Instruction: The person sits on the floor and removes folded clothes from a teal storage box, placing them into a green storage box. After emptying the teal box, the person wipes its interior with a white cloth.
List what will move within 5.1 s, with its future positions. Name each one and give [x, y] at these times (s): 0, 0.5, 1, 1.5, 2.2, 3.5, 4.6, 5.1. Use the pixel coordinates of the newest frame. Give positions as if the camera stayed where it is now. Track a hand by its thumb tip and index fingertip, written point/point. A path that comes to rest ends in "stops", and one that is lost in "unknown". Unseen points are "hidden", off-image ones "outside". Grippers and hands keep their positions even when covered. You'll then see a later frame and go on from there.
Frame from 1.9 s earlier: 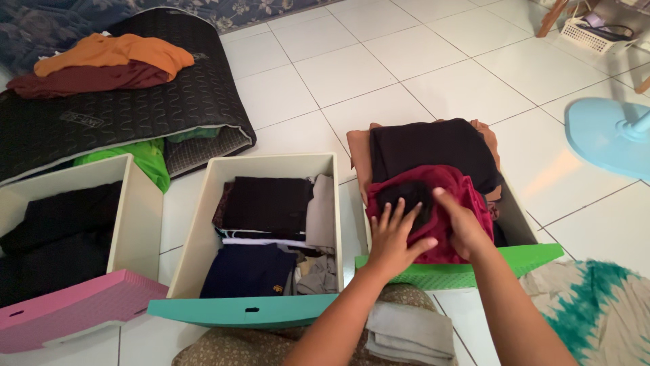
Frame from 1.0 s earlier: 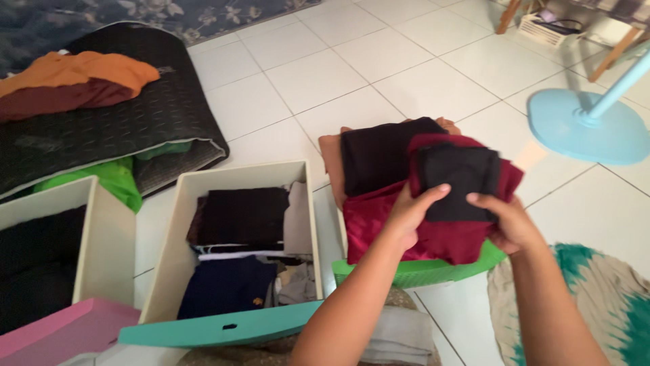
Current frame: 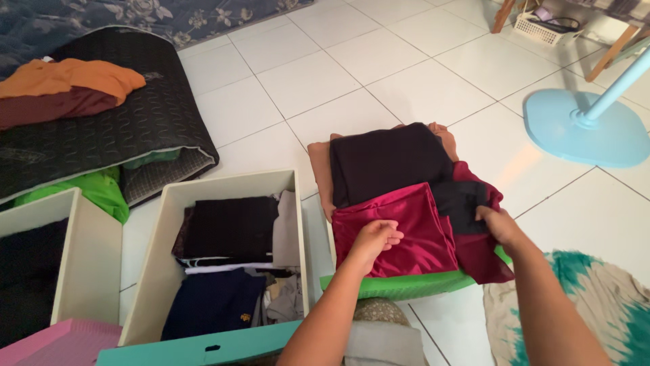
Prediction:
navy-topped stack of folded clothes: [214, 303] [214, 303] [214, 303] [214, 303] [214, 303] [197, 304] [191, 305] [210, 302]
left hand: [392, 227]/[397, 225] [388, 228]/[396, 225] [388, 230]/[394, 227] [350, 245]/[351, 233] [259, 289]/[228, 279] [245, 301]/[243, 289] [232, 300]/[229, 282] [245, 296]/[237, 264]
right hand: [477, 213]/[471, 216] [477, 216]/[478, 222] [456, 215]/[471, 188] [411, 199]/[434, 163] [291, 280]/[284, 258] [292, 279]/[288, 263] stops

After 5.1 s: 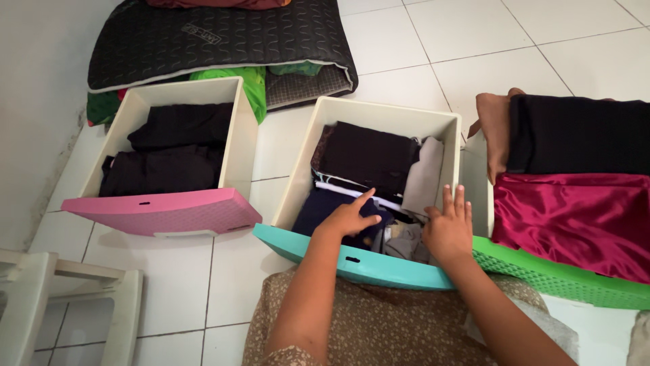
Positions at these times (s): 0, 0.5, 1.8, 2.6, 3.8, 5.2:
light gray folded garment: [425, 176] [425, 176] [425, 164] [463, 151] [409, 187] [363, 143]
stack of black folded clothes: [368, 158] [368, 158] [368, 158] [368, 158] [368, 158] [386, 180]
left hand: [376, 222]/[369, 192] [372, 227]/[364, 225] [433, 193]/[411, 176] [457, 193]/[447, 166] [379, 184]/[390, 179] [339, 158]/[345, 178]
right hand: [431, 224]/[428, 210] [430, 224]/[427, 210] [442, 209]/[450, 175] [461, 183]/[455, 168] [435, 158]/[415, 173] [397, 148]/[402, 165]

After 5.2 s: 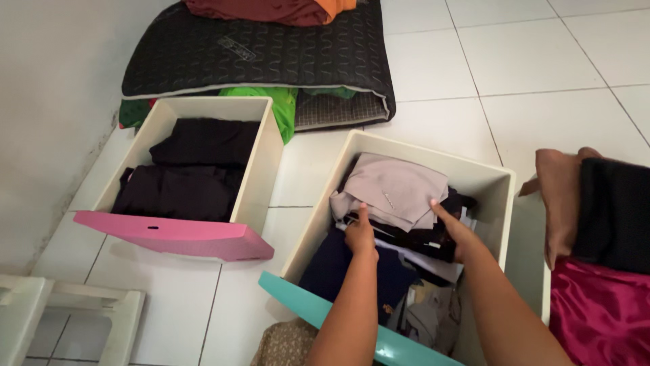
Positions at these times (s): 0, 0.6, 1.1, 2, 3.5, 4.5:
light gray folded garment: [394, 190] [389, 172] [442, 189] outside [603, 365] [603, 365]
stack of black folded clothes: [416, 234] [395, 206] [455, 238] outside [583, 319] [583, 319]
stack of white and black folded clothes: [427, 264] [427, 264] [427, 264] [427, 264] [427, 264] [416, 212]
left hand: [365, 204]/[369, 225] [347, 215]/[388, 219] [327, 205]/[367, 175] [603, 283]/[564, 242] [379, 233]/[367, 225] [379, 215]/[373, 196]
right hand: [434, 202]/[436, 218] [423, 178]/[416, 188] [504, 206]/[493, 199] outside [444, 256]/[443, 241] [426, 241]/[449, 241]

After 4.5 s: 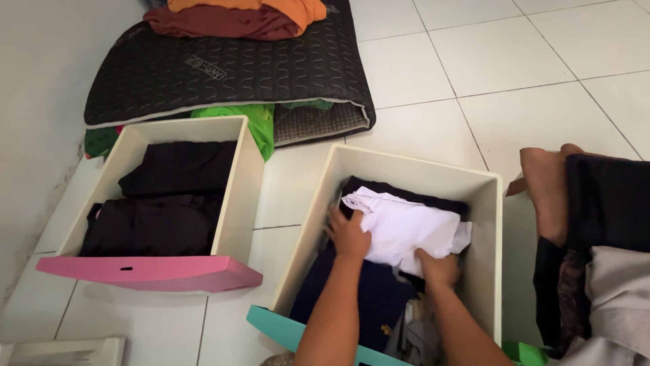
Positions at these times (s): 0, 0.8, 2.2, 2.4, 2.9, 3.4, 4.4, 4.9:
stack of white and black folded clothes: [404, 226] [392, 221] [645, 259] [635, 247] stops
crumpled gray and beige clothes bundle: [421, 333] [421, 333] [421, 333] [421, 333] [421, 333] [421, 333] [428, 344] [438, 342]
left hand: [366, 231]/[359, 211] [362, 217]/[347, 218] [569, 269]/[539, 253] [494, 292]/[478, 265] [347, 278]/[345, 272] [337, 278]/[341, 250] [357, 297]/[367, 265] [386, 270]/[379, 247]
right hand: [417, 254]/[441, 251] [406, 240]/[427, 226] outside outside [434, 302]/[432, 283] [382, 296]/[408, 267] [416, 343]/[432, 331] [434, 339]/[440, 314]

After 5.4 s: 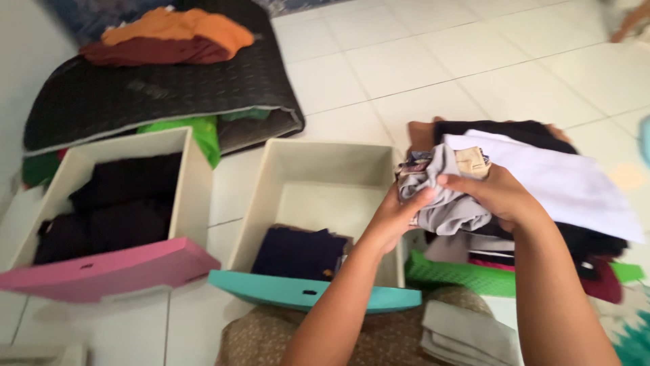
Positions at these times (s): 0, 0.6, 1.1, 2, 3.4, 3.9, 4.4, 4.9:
crumpled gray and beige clothes bundle: [444, 188] [531, 182] [527, 182] [506, 183] [506, 183] hidden hidden hidden
navy-topped stack of folded clothes: [302, 254] [302, 254] [302, 254] [303, 261] [327, 185] [527, 149] [554, 158] [572, 160]
left hand: [426, 193]/[424, 179] [515, 170]/[480, 177] [513, 177]/[480, 176] [302, 258]/[293, 251] [295, 227]/[306, 213] [412, 130]/[426, 119] [503, 147]/[476, 145] [516, 151]/[486, 138]
right hand: [444, 179]/[450, 172] [538, 179]/[556, 180] [541, 181]/[555, 183] [328, 255]/[353, 261] [357, 170]/[353, 170] [571, 126]/[552, 131] [578, 157]/[558, 172] [595, 157]/[574, 167]

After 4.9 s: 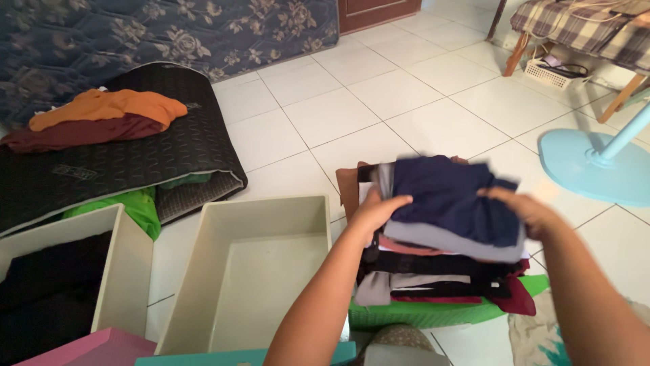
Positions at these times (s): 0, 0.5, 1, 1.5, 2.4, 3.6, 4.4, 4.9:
navy-topped stack of folded clothes: [450, 203] [448, 213] [446, 212] [460, 180] stops
green storage box: [442, 308] [442, 308] [442, 308] [442, 308] [450, 316] [458, 278] [434, 295] [434, 295]
folded white cloth: [406, 357] [406, 357] [406, 357] [406, 357] [406, 357] [406, 357] outside [262, 349]
left hand: [411, 197]/[391, 185] [408, 213]/[398, 204] [399, 211]/[391, 210] [336, 242]/[329, 235] [393, 308]/[364, 278] [396, 267]/[380, 239] [305, 343]/[299, 352] [258, 339]/[248, 322]
right hand: [486, 190]/[475, 200] [469, 161]/[489, 136] [402, 204]/[407, 176] [444, 196]/[450, 168] [420, 330]/[476, 300] [432, 285]/[486, 261] outside/[385, 359] [295, 326]/[300, 323]

